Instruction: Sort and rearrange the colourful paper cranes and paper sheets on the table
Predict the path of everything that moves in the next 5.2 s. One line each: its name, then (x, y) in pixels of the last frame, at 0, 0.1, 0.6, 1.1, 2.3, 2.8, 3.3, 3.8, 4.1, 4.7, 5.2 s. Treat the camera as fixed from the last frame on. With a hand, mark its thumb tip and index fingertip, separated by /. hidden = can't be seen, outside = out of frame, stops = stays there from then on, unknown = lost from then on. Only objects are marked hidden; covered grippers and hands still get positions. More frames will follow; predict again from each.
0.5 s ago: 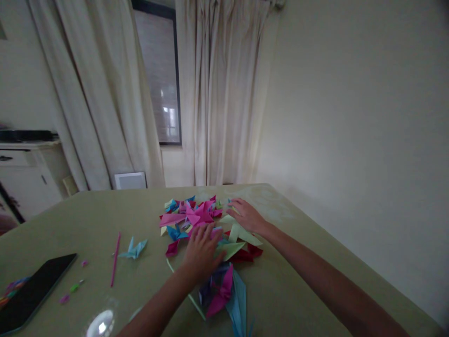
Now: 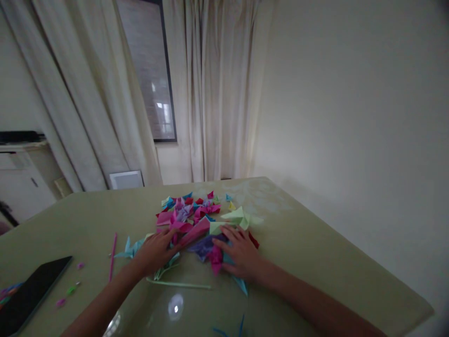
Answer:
light blue paper plane: (237, 276) (233, 264) (224, 250) (224, 250) (181, 241) (207, 250) (220, 254) (266, 219) (263, 235) (281, 240) (286, 244)
light green paper plane: (222, 227) (220, 221) (220, 220) (205, 228) (213, 235) (213, 235) (213, 235) (213, 235) (219, 230) (235, 276) (220, 266)
red paper plane: (237, 237) (236, 235) (229, 225) hidden (217, 239) (220, 239) (223, 239) (227, 239) (227, 239) (227, 239) (225, 236)
purple paper plane: (202, 246) (203, 240) (200, 242) (191, 240) hidden hidden (182, 246) stops
light green paper pinwheel: (241, 218) (240, 211) hidden hidden (218, 217) stops
green paper flower stem: (180, 285) (176, 286) (136, 313) stops
magenta paper pinwheel: hidden hidden (168, 237) (161, 231) (153, 241) stops
left hand: (178, 243)/(180, 235) (172, 254)/(177, 244) (234, 325)/(256, 314) (184, 261)/(191, 247) (183, 241)/(184, 239) (203, 258)/(202, 255) (203, 259)/(204, 260) (204, 241)/(210, 227) (207, 234)/(208, 234) (230, 293)/(229, 290) (211, 271)/(217, 267)
right hand: (220, 269)/(211, 242) (215, 255)/(211, 230) (227, 206)/(231, 194) (210, 222)/(209, 208) (233, 238)/(227, 227) (219, 243)/(218, 230) (227, 243)/(230, 243) (274, 231)/(272, 223) (275, 241)/(272, 238) (277, 221)/(281, 220) (236, 231)/(235, 232)

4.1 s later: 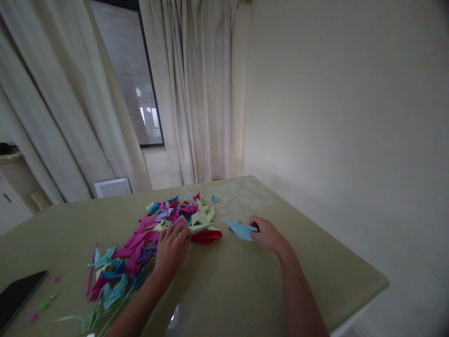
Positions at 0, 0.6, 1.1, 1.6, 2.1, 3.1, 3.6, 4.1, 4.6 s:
light blue paper plane: (241, 230) (258, 234) (260, 236) (260, 236) (253, 251) (240, 303) (251, 300) stops
light green paper plane: (199, 228) (213, 271) (199, 263) (236, 246) (238, 238) (234, 312) (241, 303) stops
red paper plane: (206, 237) (206, 237) (204, 234) (256, 222) (249, 238) (249, 298) (257, 292) stops
purple paper plane: (164, 248) (164, 248) (164, 248) (164, 248) (164, 248) (164, 248) (175, 246) (228, 295) (224, 296)
small red paper crane: (231, 227) (231, 227) (231, 227) (231, 227) (231, 227) (231, 227) (228, 227) (247, 214) (242, 208)
left hand: (188, 234)/(190, 233) (209, 287)/(209, 285) (191, 269)/(198, 265) (237, 264)/(239, 254) (246, 254)/(241, 236) (232, 279)/(237, 269) (163, 246)/(174, 238) (222, 289)/(238, 303) (196, 218)/(194, 217)
right hand: (254, 235)/(251, 232) (256, 216)/(260, 214) (218, 228)/(217, 229) (266, 228)/(261, 227) (256, 235)/(253, 234) (236, 265)/(229, 267) (231, 234)/(228, 225) (249, 216)/(248, 217) (247, 217)/(242, 211)

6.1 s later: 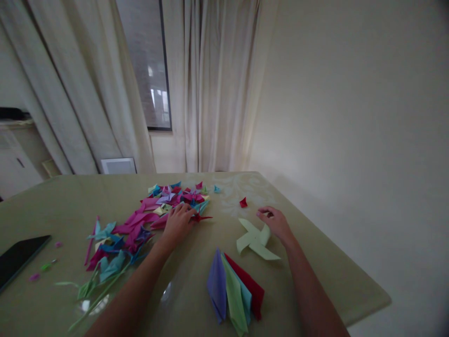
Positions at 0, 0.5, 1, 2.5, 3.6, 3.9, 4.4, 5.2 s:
red paper crane: (200, 218) (231, 220) (230, 224) (291, 230) stops
light blue paper plane: (201, 208) (201, 208) (201, 208) (239, 246) (186, 288) stops
pink paper plane: (172, 215) (172, 215) (172, 215) (172, 215) (181, 224) (181, 230) (192, 231) (212, 241)
light blue paper plane: hidden hidden hidden hidden (183, 216) (185, 223) (199, 217) (212, 227)
left hand: (191, 220)/(197, 216) (224, 227)/(228, 223) (221, 227)/(223, 219) (231, 235)/(235, 238) (173, 227)/(175, 225) (170, 230)/(172, 230) (179, 228)/(187, 225) (197, 240)/(195, 231)
right hand: (258, 213)/(258, 212) (229, 228)/(229, 218) (225, 229)/(228, 226) (246, 238)/(246, 238) (208, 277)/(209, 282) (199, 281)/(199, 283) (201, 232)/(198, 223) (234, 227)/(225, 226)

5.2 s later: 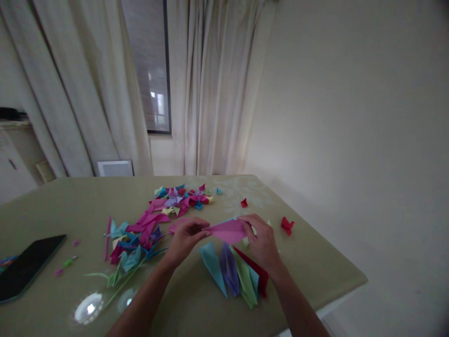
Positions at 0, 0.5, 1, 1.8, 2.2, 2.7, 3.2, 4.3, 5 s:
pink paper plane: (229, 231) (257, 228) (255, 266) hidden hidden hidden hidden (265, 272) (265, 272)
light blue paper plane: (224, 222) (218, 213) (225, 226) (237, 251) (247, 257) stops
pink paper plane: (177, 226) (177, 226) (177, 226) (190, 225) (226, 236) (219, 248) (229, 250) (229, 270) (229, 270)
blue paper crane: hidden hidden hidden hidden hidden (155, 251) (158, 247) (293, 226) (293, 233)
left hand: (211, 233)/(208, 227) (201, 220)/(199, 215) (203, 223)/(203, 222) (178, 230)/(183, 229) (212, 240)/(221, 239) (215, 249)/(216, 251) (150, 251)/(159, 243) (166, 244)/(170, 234) (162, 238)/(164, 232)
right hand: (244, 222)/(236, 221) (272, 227)/(267, 225) (263, 258)/(262, 263) (244, 253)/(243, 256) (234, 248)/(231, 237) (226, 251)/(224, 252) (238, 253)/(236, 253) (294, 225)/(294, 227) (290, 233)/(300, 226)

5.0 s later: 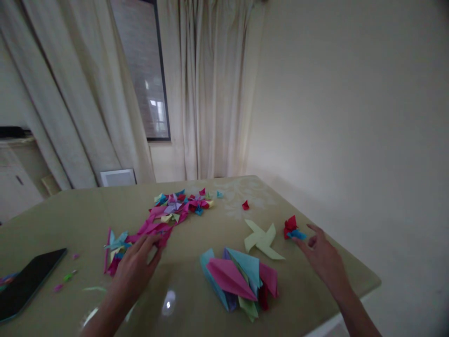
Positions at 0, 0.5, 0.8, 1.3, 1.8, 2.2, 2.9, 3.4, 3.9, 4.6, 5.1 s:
magenta paper crane: hidden (226, 252) (262, 205) (266, 220) (269, 218) stops
small purple paper crane: hidden (161, 239) (160, 237) (159, 234) (210, 233) (209, 225) (236, 204) stops
small yellow paper crane: (166, 219) (166, 219) (166, 219) (166, 219) (166, 219) (166, 219) (167, 217) (200, 216) (230, 202) hidden hidden
small light green paper crane: (175, 217) (175, 217) (175, 217) (175, 217) (175, 217) (175, 217) (175, 217) hidden hidden (193, 209) (212, 217)
left hand: (160, 247)/(163, 240) (214, 259)/(218, 248) (163, 234)/(167, 226) (154, 238)/(156, 241) (199, 242)/(207, 242) (197, 233)/(199, 221) (166, 217)/(169, 218) (195, 215)/(197, 212) (173, 224)/(182, 212) (191, 207)/(191, 202) (212, 214)/(211, 214)
right hand: (293, 235)/(304, 226) (223, 247)/(222, 250) (263, 204)/(262, 207) (266, 218)/(266, 211) (208, 244)/(207, 234) (214, 223)/(214, 223) (236, 204)/(237, 201) (201, 213)/(202, 217) (234, 203)/(232, 205) (210, 205)/(212, 202) (216, 222)/(213, 221)

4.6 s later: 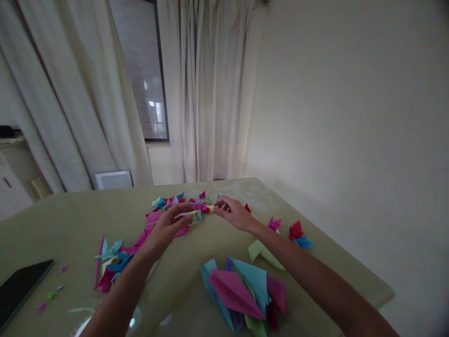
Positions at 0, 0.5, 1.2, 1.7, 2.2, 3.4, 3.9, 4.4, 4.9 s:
small light green paper crane: (194, 216) (215, 226) (228, 213) hidden hidden (230, 219) stops
magenta paper crane: hidden hidden (185, 226) (208, 221) (231, 216) (279, 221) stops
lavender paper crane: (174, 216) (174, 216) (174, 216) (174, 216) (174, 216) (191, 224) (217, 224) (285, 219) (284, 222)
magenta paper pinwheel: (145, 246) (145, 246) (145, 246) (145, 246) (145, 246) (145, 246) (145, 246) (158, 240) (152, 248)
left hand: (192, 214)/(191, 208) (216, 223)/(213, 221) (186, 231)/(186, 222) (211, 224)/(213, 206) (207, 219)/(209, 207) (186, 223)/(188, 225) (208, 219)/(211, 215) (161, 241)/(161, 237) (155, 244)/(156, 237)
right hand: (212, 211)/(214, 208) (220, 231)/(216, 230) (233, 215)/(231, 215) (214, 216)/(213, 216) (232, 216)/(234, 211) (234, 225)/(238, 225) (219, 220)/(220, 222) (289, 214)/(285, 214) (267, 213)/(269, 215)

